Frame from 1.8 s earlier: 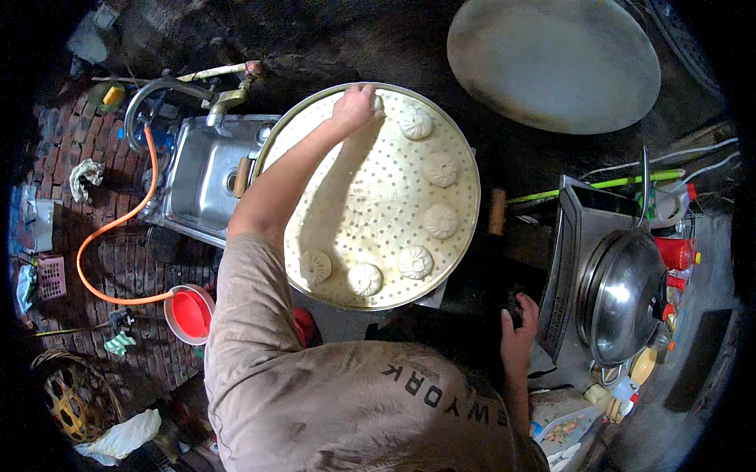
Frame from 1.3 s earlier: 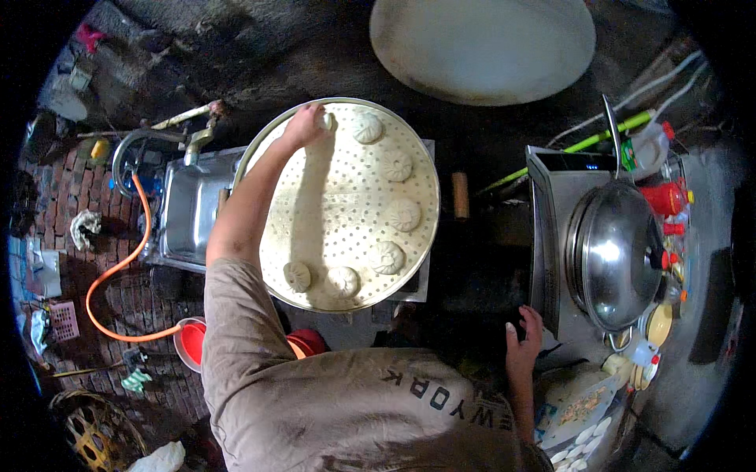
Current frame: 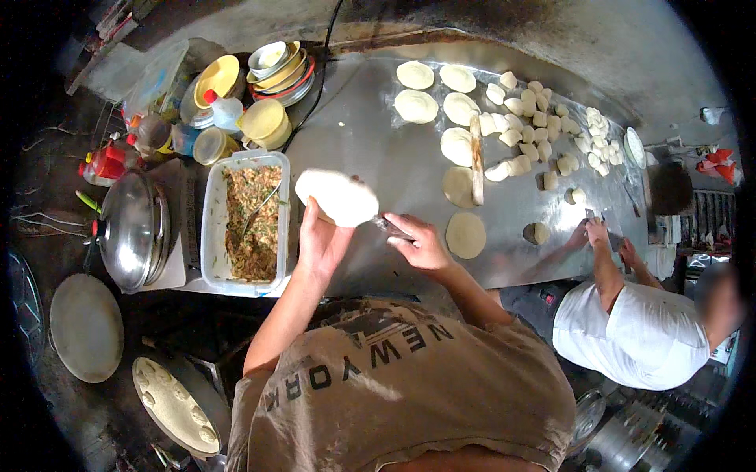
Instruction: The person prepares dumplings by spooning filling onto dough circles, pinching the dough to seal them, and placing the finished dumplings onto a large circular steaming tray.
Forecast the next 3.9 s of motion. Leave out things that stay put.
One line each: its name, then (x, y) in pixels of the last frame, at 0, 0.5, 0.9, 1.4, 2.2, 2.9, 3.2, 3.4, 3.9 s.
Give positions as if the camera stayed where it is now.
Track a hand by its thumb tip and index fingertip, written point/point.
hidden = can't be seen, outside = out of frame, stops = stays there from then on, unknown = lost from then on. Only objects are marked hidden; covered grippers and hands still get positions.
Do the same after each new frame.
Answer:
dumpling dough wrapper: (337, 197) (291, 226) (196, 290) (205, 336) (208, 329) (222, 257) (223, 250) (213, 259) (192, 299)
dumpling dough wrapper: (416, 106) (416, 106) (387, 148) (362, 161) (295, 199) stops
metal spoon: (257, 210) (257, 210) (257, 210) (262, 211) (266, 252) (236, 224) (235, 245) (220, 240) (238, 231)
flat spatula with dark handle: (390, 228) (418, 136) (394, 173) (269, 267) stops
left hand: (316, 197)/(339, 178) (246, 235)/(271, 200) (168, 321)/(174, 286) (197, 349)/(191, 328) (197, 342)/(196, 320) (200, 259)/(210, 239) (199, 255)/(209, 232) (193, 268)/(201, 240) (184, 311)/(183, 289)
right hand: (398, 232)/(392, 212) (418, 140)/(414, 148) (408, 162)/(410, 159) (286, 177)/(285, 177) (286, 247)/(287, 243) (271, 225)/(252, 219) (277, 249)/(249, 241) (263, 246)/(239, 238) (260, 229)/(261, 224)

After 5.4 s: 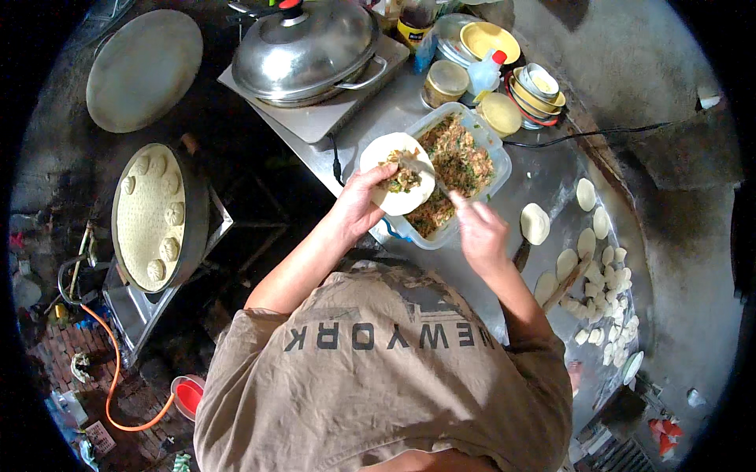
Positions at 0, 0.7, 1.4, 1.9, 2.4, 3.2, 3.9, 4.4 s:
dumpling dough wrapper: (397, 173) (405, 184) (419, 196) (420, 204) (423, 194) (430, 208) (442, 176) (444, 182)
left hand: (392, 163)/(403, 153) (417, 188)/(415, 163) (429, 197)/(436, 184) (435, 206)/(448, 194) (424, 189)/(444, 164) (438, 207)/(454, 198) (440, 179)/(453, 159) (431, 144)/(459, 149)
right hand: (465, 212)/(459, 189) (438, 176)/(443, 172) (441, 184)/(448, 175) (450, 180)/(454, 175) (450, 179)/(460, 174) (449, 201)/(457, 183) (458, 178)/(458, 171) (467, 176)/(469, 166)

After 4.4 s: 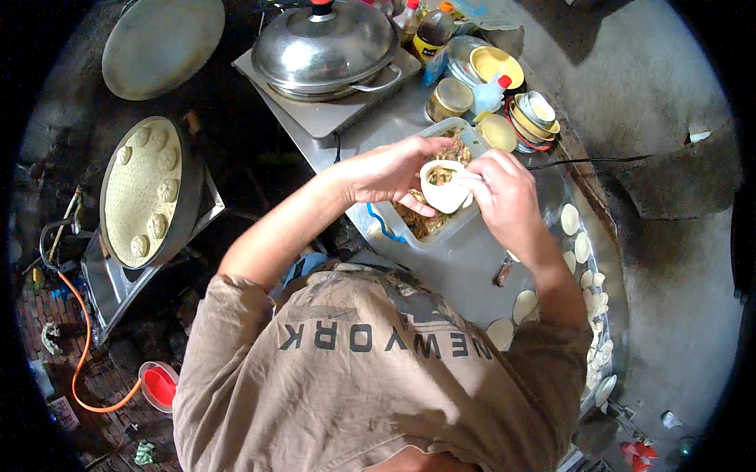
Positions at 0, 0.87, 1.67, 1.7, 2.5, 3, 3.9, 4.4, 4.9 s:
dumpling dough wrapper: (445, 185) (428, 203) (417, 207) (415, 211) (389, 199) (223, 213) (132, 186) (114, 182) (119, 179)
left hand: (438, 149)/(460, 158) (451, 155)/(462, 177) (434, 170)/(446, 180) (436, 174)/(448, 184) (385, 163)/(406, 168) (268, 170)/(282, 175) (156, 195)/(154, 176) (127, 179)/(118, 179) (130, 180)/(125, 174)
right hand: (468, 181)/(470, 172) (448, 195)/(456, 182) (447, 202)/(444, 193) (446, 206)/(442, 198) (408, 192)/(413, 182) (267, 202)/(260, 163) (167, 165)/(162, 142) (223, 177)/(222, 165) (230, 189)/(230, 176)

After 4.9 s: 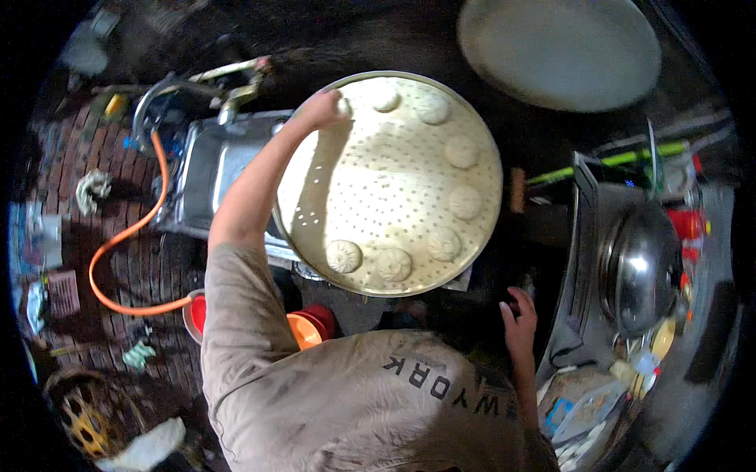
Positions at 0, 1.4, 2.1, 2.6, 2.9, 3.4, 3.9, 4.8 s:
dumpling dough wrapper: (339, 109) (434, 224) stops
dumpling dough wrapper: hidden (572, 447) (598, 412) (562, 400) (556, 401) (551, 400) (562, 400) (587, 408)
dumpling dough wrapper: (600, 424) (600, 424) (594, 430) (590, 455) stops
metal spoon: hidden (594, 398) (594, 398) (590, 394) (589, 402) (586, 416) (574, 430) (597, 426)
flat spatula with dark handle: hidden (575, 453) (573, 431) (572, 443) (570, 453) stops
left hand: (348, 117)/(341, 98) (581, 446)/(579, 441) (607, 411)/(611, 401) (561, 403)/(568, 386) (556, 402)/(564, 386) (549, 401)/(557, 386) (567, 395)/(572, 383) (603, 391)/(603, 397)
right hand: (502, 306)/(509, 291) (558, 461)/(567, 462) (574, 426)/(572, 425) (594, 401)/(593, 399) (601, 397)/(600, 397) (581, 422)/(581, 420) (577, 432)/(577, 426) (583, 435)/(594, 427)

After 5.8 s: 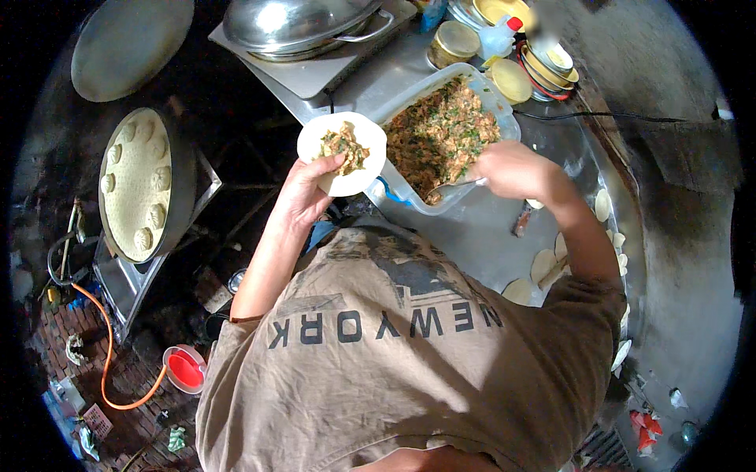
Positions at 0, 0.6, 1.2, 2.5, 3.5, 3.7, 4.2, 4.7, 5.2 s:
dumpling dough wrapper: (343, 153) (391, 144) (407, 157) (418, 187) (426, 171) (425, 176) (432, 140) (437, 154) (433, 147)
metal spoon: (449, 185) (421, 141) (457, 137) (457, 137) (457, 137) (457, 137) hidden hidden hidden
left hand: (343, 157)/(344, 133) (378, 126)/(398, 117) (424, 170)/(422, 141) (435, 193)/(449, 184) (436, 175)/(452, 167) (436, 184)/(451, 177) (428, 131)/(445, 117) (440, 149)/(456, 138) (419, 114)/(446, 122)
right hand: (490, 179)/(481, 178) (471, 170)/(459, 148) (442, 149)/(445, 144) (446, 154)/(453, 146) (455, 152)/(461, 146) (454, 167)/(461, 153) (457, 138)/(466, 135) (455, 154)/(461, 146) (452, 143)/(464, 139)

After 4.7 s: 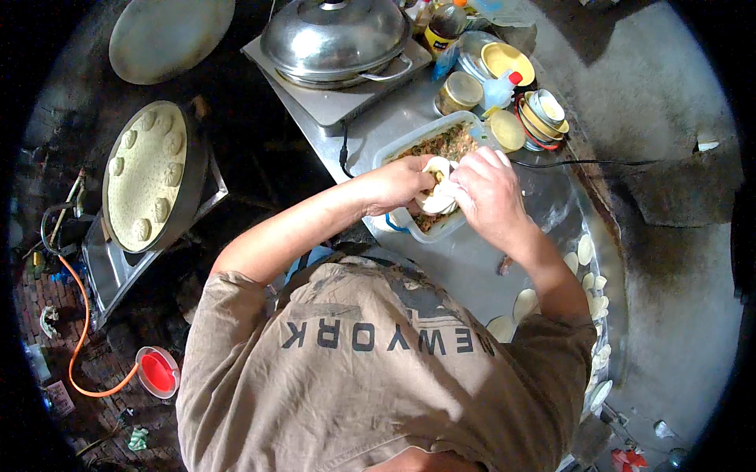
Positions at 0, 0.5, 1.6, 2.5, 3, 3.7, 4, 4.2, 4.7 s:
dumpling dough wrapper: (438, 186) (435, 180) (428, 192) (429, 188) (423, 197) (246, 201) (161, 192) (153, 189) (159, 180)
left hand: (441, 182)/(455, 175) (426, 152)/(448, 160) (418, 162)/(439, 170) (409, 149)/(443, 160) (419, 144)/(445, 168) (230, 177)/(252, 168) (143, 216)/(157, 205) (124, 215)/(129, 210) (160, 192)/(164, 175)
right hand: (455, 186)/(460, 180) (452, 177)/(463, 175) (441, 197)/(442, 187) (448, 188)/(453, 184) (439, 194)/(446, 183) (246, 227)/(223, 179) (164, 204)/(156, 183) (160, 197)/(148, 183) (197, 149)/(196, 133)

